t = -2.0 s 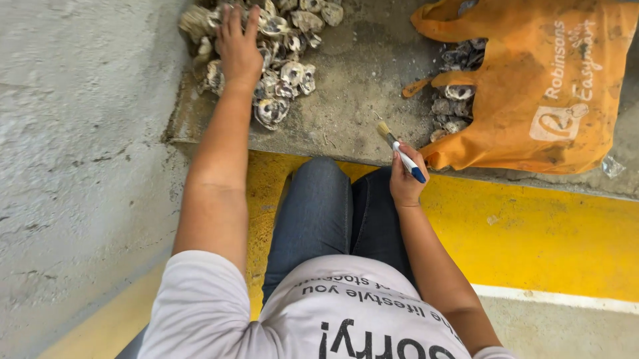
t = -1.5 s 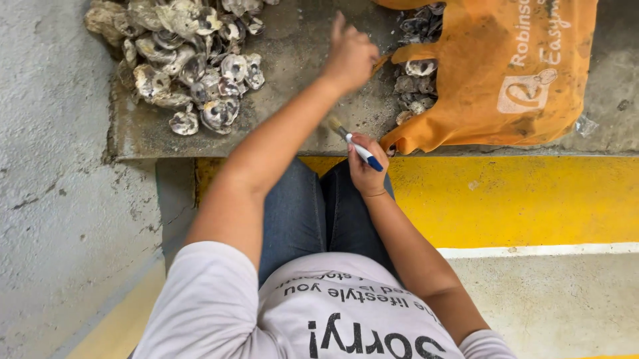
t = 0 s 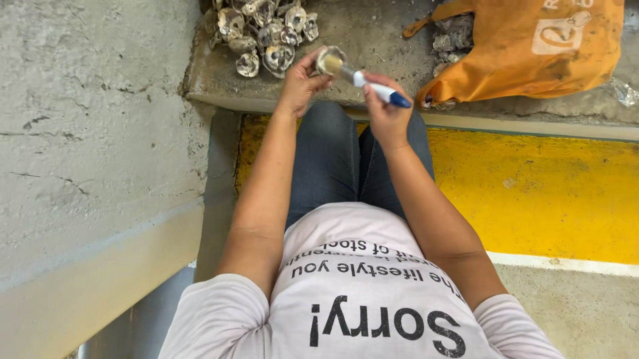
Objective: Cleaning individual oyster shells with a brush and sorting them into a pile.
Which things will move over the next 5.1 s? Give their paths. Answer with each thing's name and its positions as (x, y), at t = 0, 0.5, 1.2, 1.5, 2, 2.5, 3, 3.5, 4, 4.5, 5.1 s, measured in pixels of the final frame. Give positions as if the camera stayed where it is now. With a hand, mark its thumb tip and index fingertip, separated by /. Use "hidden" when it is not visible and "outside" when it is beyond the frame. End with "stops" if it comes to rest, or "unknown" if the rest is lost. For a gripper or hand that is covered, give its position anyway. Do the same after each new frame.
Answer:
white and blue paintbrush: (365, 83) (361, 95) (365, 85) (365, 88) (369, 84) (357, 85) (371, 69) (367, 75) (356, 81) (368, 74) (374, 75)
round oyster shell with dark spot: (330, 61) (348, 73) (339, 64) (340, 64) (329, 73) (327, 63) (326, 64) (329, 63) (328, 61) (322, 61) (319, 56)
left hand: (328, 79)/(326, 50) (347, 89)/(343, 69) (342, 81)/(337, 51) (341, 80)/(337, 50) (333, 87)/(328, 60) (333, 78)/(326, 49) (332, 78)/(326, 47) (332, 78)/(327, 51) (334, 77)/(327, 51) (330, 73)/(317, 39) (327, 70)/(318, 41)
right hand: (364, 89)/(366, 79) (360, 99)/(361, 91) (364, 90)/(366, 81) (363, 92)/(365, 83) (366, 87)/(367, 78) (355, 92)/(355, 83) (368, 72)/(368, 63) (365, 77)/(367, 69) (353, 86)/(354, 78) (365, 80)/(366, 71) (372, 79)/(374, 69)

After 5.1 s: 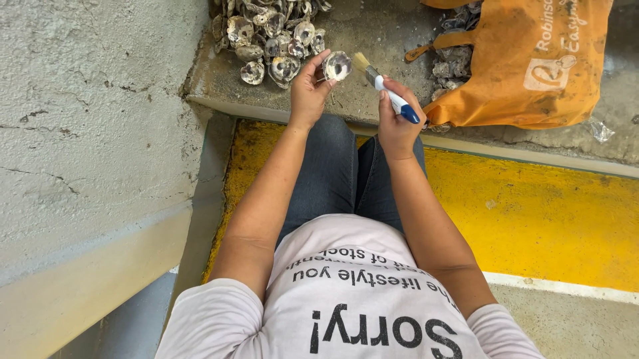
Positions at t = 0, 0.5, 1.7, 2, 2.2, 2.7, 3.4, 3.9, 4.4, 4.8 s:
white and blue paintbrush: (385, 88) (372, 92) (372, 92) (409, 75) (398, 75) (391, 70) (386, 72) (402, 75) (387, 74) (385, 78)
round oyster shell with dark spot: (336, 66) (344, 73) (342, 71) (332, 55) (338, 61) (337, 61) (337, 62) (341, 62) (338, 57) (331, 53)
left hand: (337, 80)/(330, 51) (339, 83)/(337, 55) (339, 84)/(336, 52) (327, 67)/(330, 63) (333, 66)/(335, 64) (334, 70)/(335, 58) (339, 68)/(336, 59) (339, 72)/(339, 55) (340, 65)/(339, 58) (326, 53)/(324, 54)
right hand: (383, 92)/(386, 83) (369, 97)/(371, 89) (370, 96)/(371, 88) (415, 77)/(419, 74) (398, 74)/(401, 71) (392, 68)/(390, 62) (387, 70)/(386, 66) (402, 73)/(402, 68) (386, 75)/(387, 70) (382, 79)/(383, 74)

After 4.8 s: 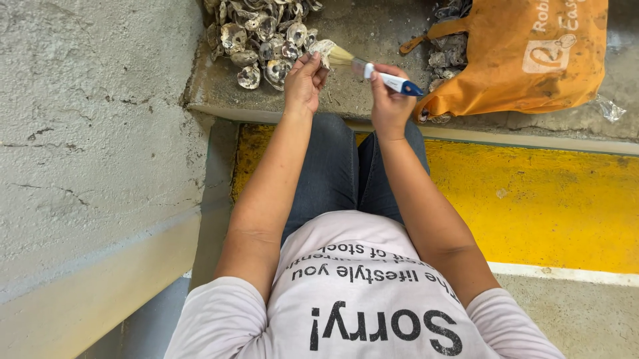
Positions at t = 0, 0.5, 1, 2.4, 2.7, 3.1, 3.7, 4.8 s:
white and blue paintbrush: (375, 73) (379, 75) (381, 68) (380, 69) (383, 75) (386, 69) (393, 69) (379, 70)
round oyster shell with dark spot: (323, 53) (326, 57) (327, 60) (327, 62) (338, 58) (331, 61) stops
left hand: (318, 54)/(316, 55) (321, 59)/(319, 51) (334, 64)/(333, 53) (331, 69)/(330, 63) (335, 69)/(334, 48) (335, 70)/(335, 58) (334, 71)/(333, 59) (328, 67)/(326, 57)
right hand: (372, 74)/(374, 69) (375, 76)/(376, 70) (378, 68)/(380, 62) (377, 69)/(379, 66) (376, 76)/(378, 70) (383, 68)/(385, 63) (390, 68)/(392, 64) (373, 71)/(377, 64)

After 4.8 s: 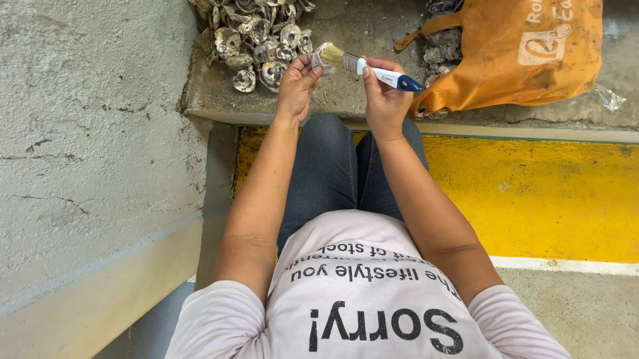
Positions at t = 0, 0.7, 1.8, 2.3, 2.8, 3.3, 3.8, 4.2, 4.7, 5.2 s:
white and blue paintbrush: (370, 69) (359, 81) (382, 70) (363, 84) (372, 81) (359, 80) (372, 70) (385, 66) (374, 71) (354, 85)
round oyster shell with dark spot: (323, 59) (321, 55) (321, 68) (318, 71) (320, 70) (326, 60) (328, 63) (329, 65) (324, 62) (323, 59)
left hand: (320, 68)/(318, 58) (309, 59)/(313, 56) (307, 67)/(316, 58) (307, 68)/(317, 62) (307, 68)/(315, 63) (326, 72)/(309, 37) (322, 74)/(306, 33) (326, 76)/(324, 59) (322, 69)/(320, 52) (325, 68)/(320, 49)
right hand: (364, 70)/(368, 63) (354, 85)/(357, 77) (375, 70)/(378, 64) (355, 86)/(358, 79) (364, 81)/(367, 75) (351, 85)/(356, 77) (367, 71)/(370, 66) (378, 67)/(382, 61) (367, 73)/(371, 65) (350, 87)/(352, 80)

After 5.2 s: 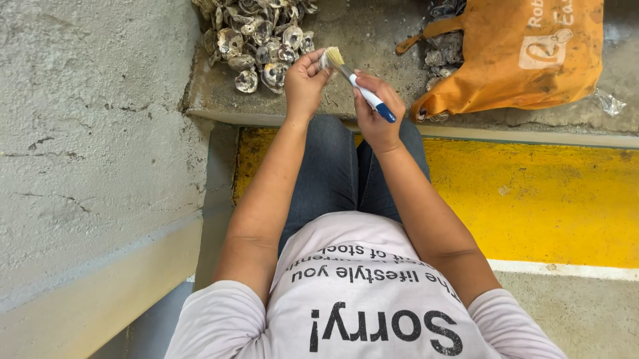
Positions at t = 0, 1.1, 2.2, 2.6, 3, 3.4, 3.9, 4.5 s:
white and blue paintbrush: (359, 86) (387, 76) (366, 80) (366, 85) (365, 85) (365, 79) (391, 70) (389, 70)
left hand: (330, 69)/(326, 49) (320, 61)/(320, 42) (309, 52)/(332, 45) (313, 56)/(331, 45) (309, 53)/(324, 39) (311, 54)/(331, 47) (338, 79)/(335, 47) (336, 81)/(333, 46)
right hand: (356, 88)/(358, 81) (380, 77)/(385, 69) (358, 83)/(361, 75) (358, 85)/(361, 77) (360, 87)/(364, 79) (357, 79)/(360, 72) (387, 69)/(390, 63) (383, 69)/(385, 65)

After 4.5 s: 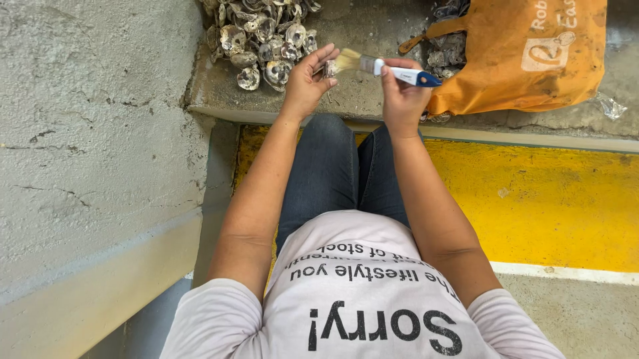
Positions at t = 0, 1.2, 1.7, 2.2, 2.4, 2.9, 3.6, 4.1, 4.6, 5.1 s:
white and blue paintbrush: (388, 69) (378, 77) (391, 74) (395, 92) (391, 93) (392, 97) (417, 50) (394, 67) (380, 71) (373, 76)
round oyster shell with dark spot: (329, 68) (333, 64) (329, 64) outside outside stops
small pale oyster shell: hidden hidden hidden hidden hidden hidden (343, 47) (337, 59) (339, 59) (341, 63)
left hand: (336, 80)/(333, 44) (319, 61)/(327, 50) (312, 59)/(321, 59) (258, 10)/outside outside (445, 46)/(431, 54) (333, 52)/(338, 44) (327, 59)/(332, 51) stops
right hand: (382, 68)/(385, 64) (370, 77)/(374, 71) (384, 75)/(387, 70) (392, 93)/(395, 87) (387, 93)/(390, 89) (382, 94)/(386, 85) (421, 54)/(425, 46) (394, 66)/(397, 61) (381, 71)/(384, 65) (369, 78)/(372, 72)

